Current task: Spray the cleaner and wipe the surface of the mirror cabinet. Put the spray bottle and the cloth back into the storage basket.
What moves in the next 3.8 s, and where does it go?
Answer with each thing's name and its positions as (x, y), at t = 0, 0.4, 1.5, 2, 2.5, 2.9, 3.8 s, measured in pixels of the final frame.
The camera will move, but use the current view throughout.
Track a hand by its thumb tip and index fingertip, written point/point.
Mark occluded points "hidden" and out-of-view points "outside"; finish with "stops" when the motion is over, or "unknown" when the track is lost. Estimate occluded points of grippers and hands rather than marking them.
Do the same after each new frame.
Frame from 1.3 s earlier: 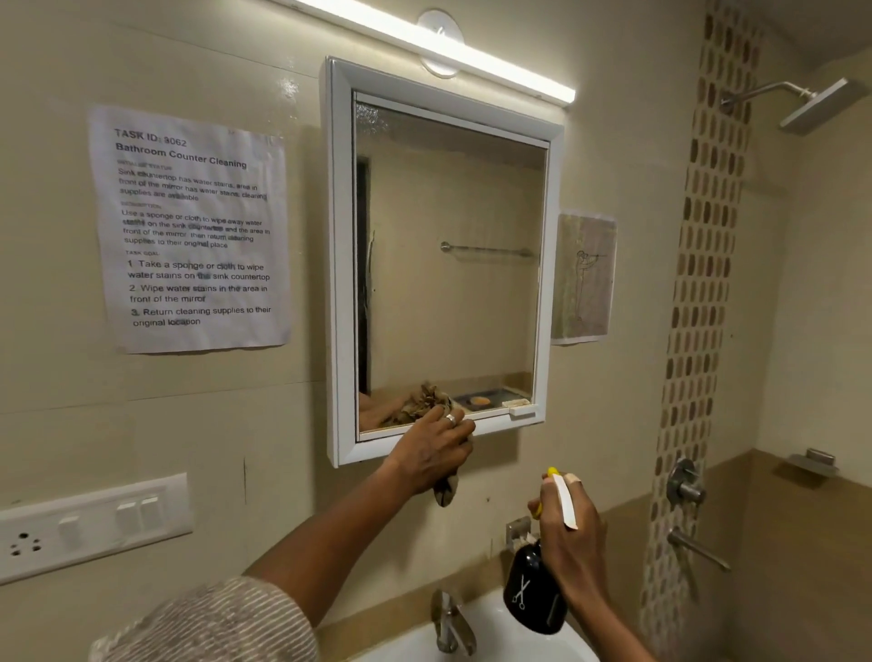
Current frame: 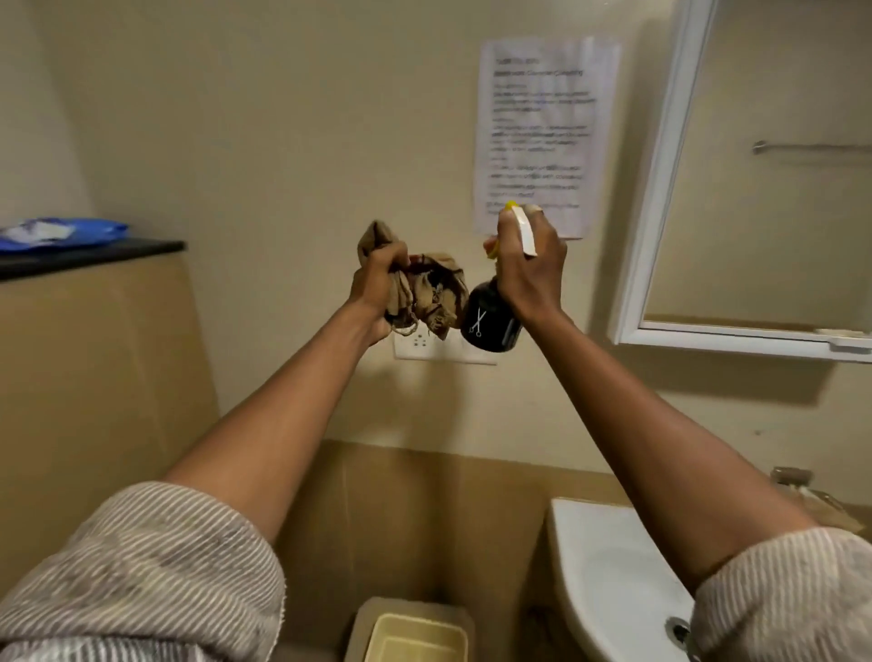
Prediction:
black spray bottle with white and yellow nozzle: (495, 300) (416, 424) (444, 644) (438, 637) (432, 630) (432, 630) hidden
brown cloth with red stripe: (420, 287) (346, 442) (402, 643) (381, 642) (356, 641) (344, 649) (397, 644)
left hand: (407, 267)/(418, 282) (347, 397)/(344, 412) (399, 625)/(398, 620) unknown
right hand: (502, 220)/(493, 238) (413, 364)/(414, 377) (446, 619)/(448, 609) unknown

